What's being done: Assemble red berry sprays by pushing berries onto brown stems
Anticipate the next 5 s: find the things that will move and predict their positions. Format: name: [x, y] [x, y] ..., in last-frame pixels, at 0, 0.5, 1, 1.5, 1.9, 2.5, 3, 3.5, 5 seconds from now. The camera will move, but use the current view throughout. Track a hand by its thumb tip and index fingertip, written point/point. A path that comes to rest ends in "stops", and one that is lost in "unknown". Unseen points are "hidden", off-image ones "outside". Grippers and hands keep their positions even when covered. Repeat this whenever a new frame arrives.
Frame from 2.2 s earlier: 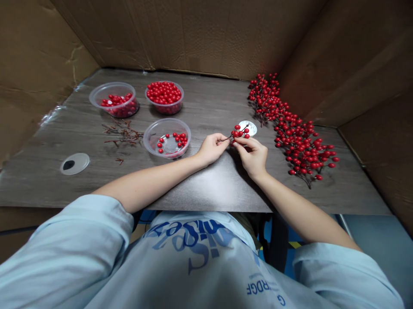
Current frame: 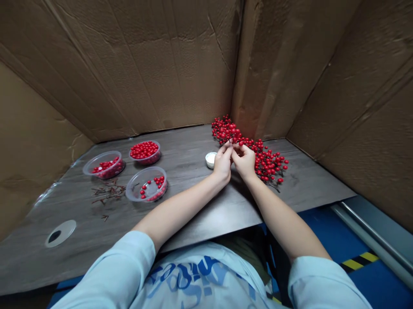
red berry spray: [231, 139] [237, 147] [236, 148] [236, 148] hidden hidden hidden hidden hidden
brown branched stem: hidden hidden hidden hidden hidden hidden hidden [89, 191] [28, 185]
left hand: [232, 146]/[232, 141] [233, 160]/[233, 152] [232, 162]/[233, 154] [233, 162]/[234, 155] [236, 164]/[238, 155] [208, 182]/[200, 165] [100, 191]/[100, 185] [80, 191]/[87, 188] [3, 184]/[13, 194]
right hand: [230, 149]/[229, 148] [232, 152]/[231, 154] [231, 156]/[231, 158] [232, 156]/[231, 159] [235, 157]/[231, 159] [198, 164]/[188, 159] [105, 177]/[108, 178] [107, 189]/[107, 187] [104, 196]/[107, 198]

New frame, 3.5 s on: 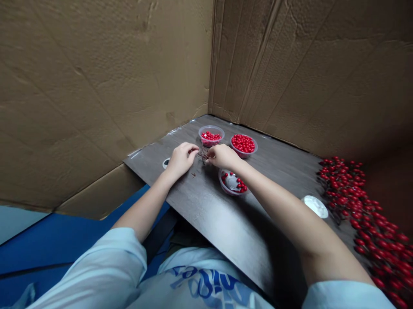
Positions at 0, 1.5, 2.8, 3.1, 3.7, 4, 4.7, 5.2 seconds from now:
small brown stem piece: [193, 175] [193, 175] [193, 175] [193, 175] [193, 175] [193, 175] [233, 173] [282, 169]
brown branched stem: hidden [202, 155] [202, 155] [203, 156] [204, 155] [199, 152] [212, 148] [266, 162]
brown branched stem: [199, 154] [188, 133] [190, 156] hidden hidden hidden hidden hidden
left hand: [197, 151]/[199, 151] [183, 126]/[180, 133] [189, 155]/[189, 154] [189, 155]/[189, 155] [208, 154]/[205, 150] [197, 149]/[196, 144] [219, 147]/[213, 143] [267, 168]/[264, 165]
right hand: [208, 161]/[207, 159] [205, 166]/[204, 167] [210, 156]/[208, 156] [213, 157]/[208, 155] [209, 154]/[209, 152] [206, 154]/[204, 153] [199, 186]/[197, 188] [283, 174]/[279, 174]

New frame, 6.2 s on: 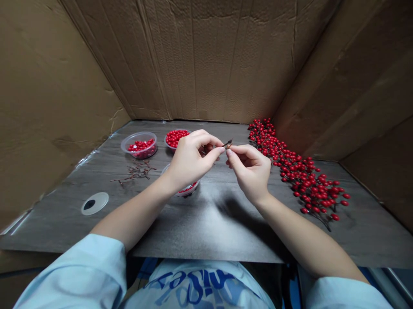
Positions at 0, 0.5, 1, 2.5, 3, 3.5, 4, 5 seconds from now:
small brown stem piece: [228, 147] [229, 147] [228, 146] [224, 152] [224, 150] [225, 154] [223, 158] [222, 162]
brown branched stem: [223, 146] [223, 145] [223, 146] [221, 151] [222, 150] [222, 150] [223, 153] [223, 156]
left hand: [224, 148]/[223, 151] [224, 149]/[224, 150] [222, 150]/[222, 152] [218, 154]/[219, 158] [228, 153]/[224, 157] [225, 154]/[222, 157] [226, 157]/[223, 161] [225, 162]/[222, 165]
right hand: [228, 152]/[226, 152] [230, 153]/[228, 153] [230, 153]/[227, 153] [226, 159]/[219, 158] [223, 151]/[224, 152] [225, 157]/[225, 151] [220, 169]/[227, 158] [222, 166]/[228, 160]

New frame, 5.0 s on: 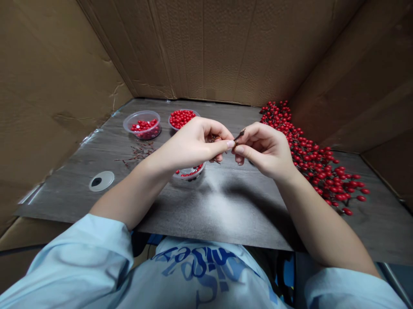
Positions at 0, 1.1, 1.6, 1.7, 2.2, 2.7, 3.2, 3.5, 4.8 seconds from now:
small brown stem piece: [235, 146] [234, 145] [236, 142] [237, 139] [238, 133] [237, 135] [236, 136] [228, 143] [164, 168]
brown branched stem: [235, 139] [234, 140] [234, 137] [233, 135] [231, 133] [232, 134] [231, 134] [225, 142] [144, 160]
left hand: [237, 146]/[233, 150] [237, 145]/[233, 150] [236, 143]/[233, 148] [236, 141]/[232, 145] [229, 138]/[228, 141] [230, 138]/[228, 141] [231, 139]/[228, 142] [220, 145]/[221, 149] [145, 157]/[146, 161]
right hand: [234, 151]/[241, 144] [232, 148]/[239, 147] [235, 143]/[239, 144] [235, 141]/[239, 138] [237, 136]/[238, 134] [237, 134]/[239, 134] [235, 136]/[238, 136] [226, 143]/[230, 144] [169, 169]/[165, 172]

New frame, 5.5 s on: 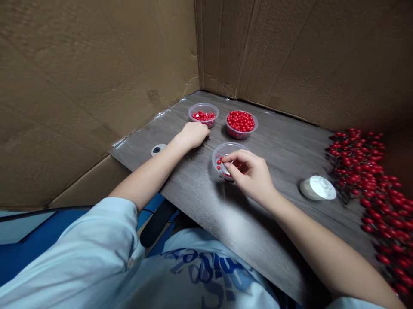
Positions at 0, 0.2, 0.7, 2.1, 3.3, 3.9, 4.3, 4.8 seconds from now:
small brown stem piece: [223, 160] [227, 157] [227, 157] [236, 153] [315, 163] [257, 141] [217, 130] [201, 133]
brown branched stem: hidden hidden hidden [196, 132] [285, 151] [202, 132] [194, 134] [198, 138]
left hand: [204, 134]/[207, 137] [202, 137]/[206, 139] [208, 147]/[208, 138] [202, 124]/[200, 122] [316, 144]/[281, 138] [210, 117]/[205, 113] [187, 128]/[186, 118] [182, 148]/[184, 144]
right hand: [228, 163]/[222, 164] [231, 161]/[226, 161] [231, 159]/[226, 160] [239, 155]/[235, 153] [315, 166]/[310, 165] [255, 144]/[257, 144] [216, 134]/[218, 133] [200, 136]/[203, 135]

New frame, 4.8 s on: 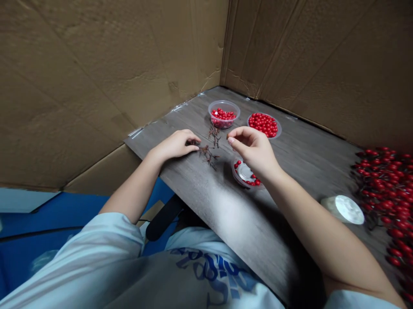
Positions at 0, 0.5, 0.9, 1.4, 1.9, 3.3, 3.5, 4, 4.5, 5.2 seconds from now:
small brown stem piece: [228, 136] [244, 143] [287, 147] [364, 179] outside [385, 196] [389, 192] [375, 193] [356, 190] [362, 187]
brown branched stem: [201, 148] [204, 134] [254, 138] [337, 181] [386, 208] [368, 194] [373, 193] [362, 192] [347, 188] [353, 186]
left hand: [199, 147]/[201, 143] [197, 139]/[197, 139] [249, 147]/[254, 133] [337, 210]/[335, 190] outside/[387, 193] [370, 192]/[359, 193] [371, 193]/[359, 193] [357, 189]/[350, 192] [340, 186]/[339, 191] [343, 184]/[341, 189]
right hand: [227, 139]/[228, 138] [242, 146]/[244, 145] [283, 150]/[287, 151] [362, 182]/[359, 182] outside [389, 196]/[388, 195] [391, 194]/[392, 194] [380, 196]/[374, 196] [362, 193]/[354, 193] [365, 193]/[355, 190]

